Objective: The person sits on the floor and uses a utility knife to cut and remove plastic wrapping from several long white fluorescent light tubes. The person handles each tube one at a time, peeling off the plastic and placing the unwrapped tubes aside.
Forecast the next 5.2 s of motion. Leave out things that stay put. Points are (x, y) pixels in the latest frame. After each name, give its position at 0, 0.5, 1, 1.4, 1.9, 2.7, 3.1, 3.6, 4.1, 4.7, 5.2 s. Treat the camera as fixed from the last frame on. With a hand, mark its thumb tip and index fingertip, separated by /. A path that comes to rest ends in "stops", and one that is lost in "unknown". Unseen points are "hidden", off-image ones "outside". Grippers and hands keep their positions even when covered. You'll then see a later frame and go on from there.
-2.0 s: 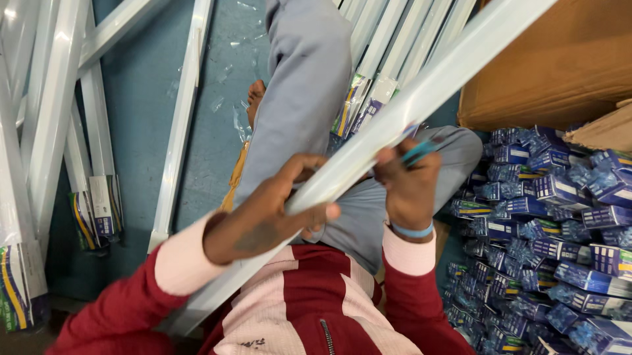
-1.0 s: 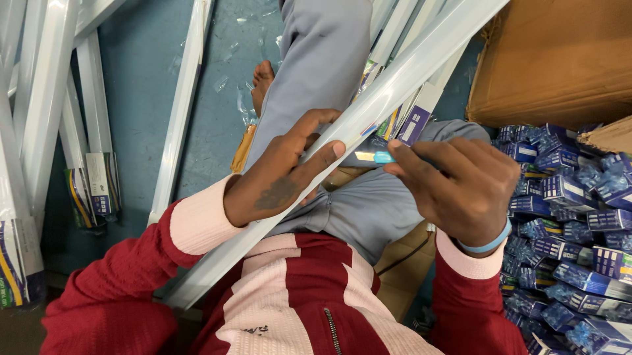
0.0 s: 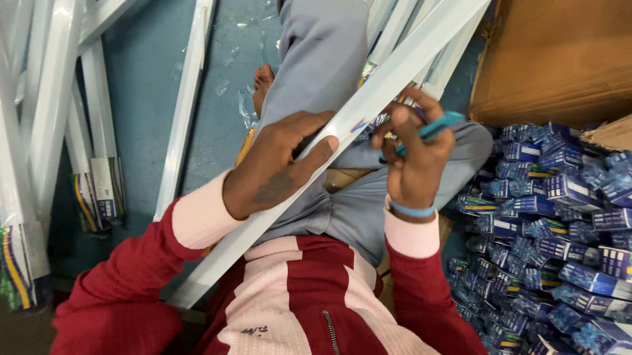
blue utility knife: (433, 128) (422, 109) (406, 106) (411, 102) (413, 105) (425, 105) (418, 106) (428, 108) (378, 76) (322, 80) (412, 30)
long white light tube: (348, 124) (337, 111) (338, 103) (336, 96) (338, 98) (334, 100) (328, 104) (346, 86) (339, 72) (205, 28) (361, 37)
left hand: (338, 141)/(344, 112) (328, 133)/(329, 110) (329, 128)/(314, 129) (338, 127)/(323, 101) (337, 117)/(328, 107) (336, 110)/(328, 103) (320, 101)/(322, 79) (341, 127)/(330, 99) (326, 146)/(313, 148) (223, 81)/(243, 15) outside
right hand: (397, 114)/(401, 90) (361, 105)/(367, 88) (353, 98)/(363, 82) (355, 95)/(362, 80) (358, 98)/(361, 83) (368, 96)/(368, 79) (360, 97)/(362, 82) (359, 92)/(373, 67) (349, 56)/(356, 26) (292, 85)/(296, 64) (366, 33)/outside

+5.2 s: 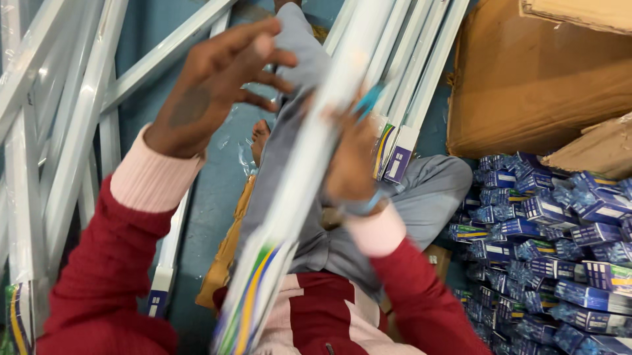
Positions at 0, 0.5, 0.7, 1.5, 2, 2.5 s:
blue utility knife: (369, 101) (464, 52) (418, 87) (443, 91) (422, 96) (417, 90)
long white light tube: (326, 113) (427, 56) (415, 57) (423, 55) stops
long white light tube: (178, 222) (211, 111) (210, 110) (239, 112) (234, 121) (235, 134)
left hand: (253, 61)/(270, 31) (209, 191)/(182, 175) (209, 195)/(184, 177) (228, 201)/(239, 191) (237, 189)/(230, 182) (224, 195)/(235, 184)
right hand: (332, 107)/(337, 78) (442, 43)/(444, 38) (397, 80)/(427, 75) (422, 86)/(432, 91) (400, 99)/(423, 84) (401, 85)/(416, 84)

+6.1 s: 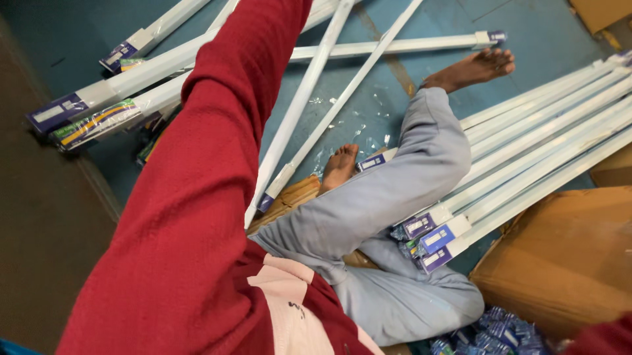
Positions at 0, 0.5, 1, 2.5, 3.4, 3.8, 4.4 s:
blue utility knife: hidden hidden hidden (425, 274) (401, 280) (402, 281) (381, 287)
long white light tube: hidden hidden hidden (386, 256) (365, 226) (367, 252) (359, 257)
bunch of wrapped light tubes: (183, 61) (220, 105) (252, 142) stops

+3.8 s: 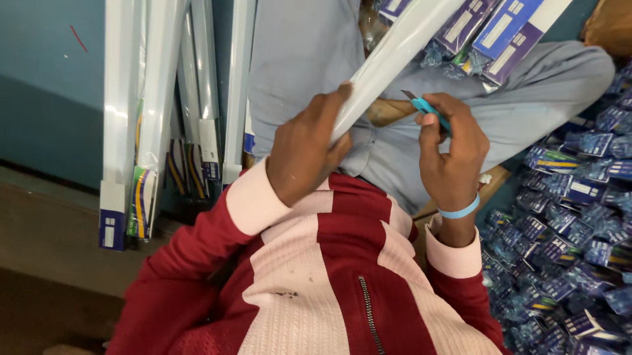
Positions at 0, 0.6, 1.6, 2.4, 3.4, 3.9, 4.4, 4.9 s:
blue utility knife: (428, 109) (400, 136) (405, 105) (385, 111) (380, 122) (415, 91) (383, 118) (478, 138)
long white light tube: (355, 104) (360, 110) (371, 94) (361, 104) (363, 105) (370, 100) (369, 100) (375, 100)
left hand: (349, 134)/(349, 85) (352, 123)/(365, 114) (348, 123)/(357, 118) (347, 124)/(361, 116) (348, 125)/(359, 122) (349, 126)/(355, 128) (347, 127)/(360, 119) (349, 129)/(359, 124)
right hand: (427, 112)/(430, 99) (393, 134)/(399, 118) (401, 109)/(408, 94) (394, 117)/(369, 109) (390, 122)/(383, 116) (421, 92)/(420, 88) (383, 114)/(386, 98) (452, 122)/(451, 122)

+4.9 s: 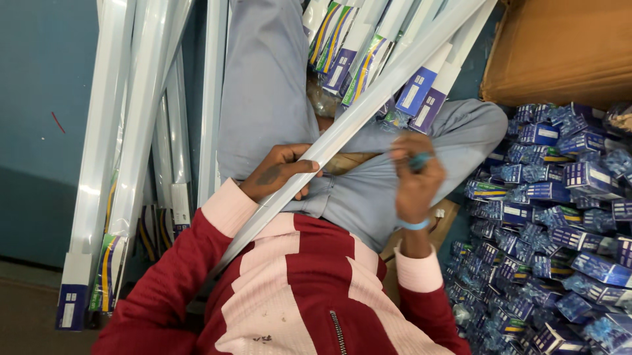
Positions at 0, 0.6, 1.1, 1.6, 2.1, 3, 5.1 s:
blue utility knife: (419, 161) (468, 140) (382, 128) (351, 154) (366, 156) (356, 137) (366, 124)
long white light tube: (334, 140) (322, 146) (347, 129) (326, 146) (341, 149) (348, 112) (342, 115)
left hand: (315, 167)/(324, 162) (313, 156)/(324, 155) (329, 178)/(324, 132) (189, 133)/(128, 29) (18, 76)/outside outside unknown
right hand: (396, 150)/(396, 150) (438, 133)/(466, 122) (388, 100)/(363, 95) (349, 138)/(323, 130) (367, 139)/(338, 129) (350, 129)/(324, 119) (363, 103)/(336, 96)

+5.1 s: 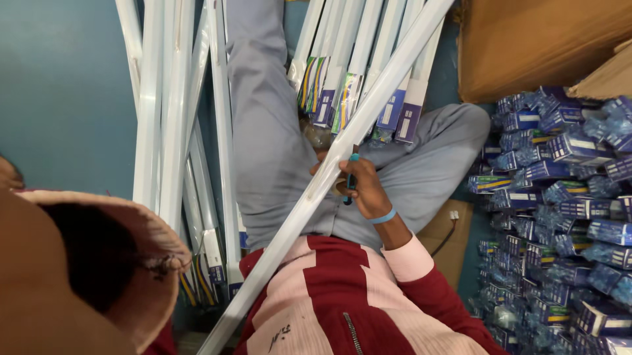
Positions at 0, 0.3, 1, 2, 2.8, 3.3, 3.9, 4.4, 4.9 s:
blue utility knife: (352, 176) (349, 159) (349, 173) (320, 170) (326, 155) (334, 149) stops
long white light tube: (328, 173) (322, 162) (314, 180) (303, 176) (305, 171) (313, 157) (322, 151) (316, 160) (324, 149)
right hand: (342, 160)/(320, 158) (337, 153)/(324, 157) (346, 179)/(340, 172) (325, 174)/(320, 170) (335, 155)/(329, 153) (316, 152)/(333, 118) (324, 150)/(342, 119) stops

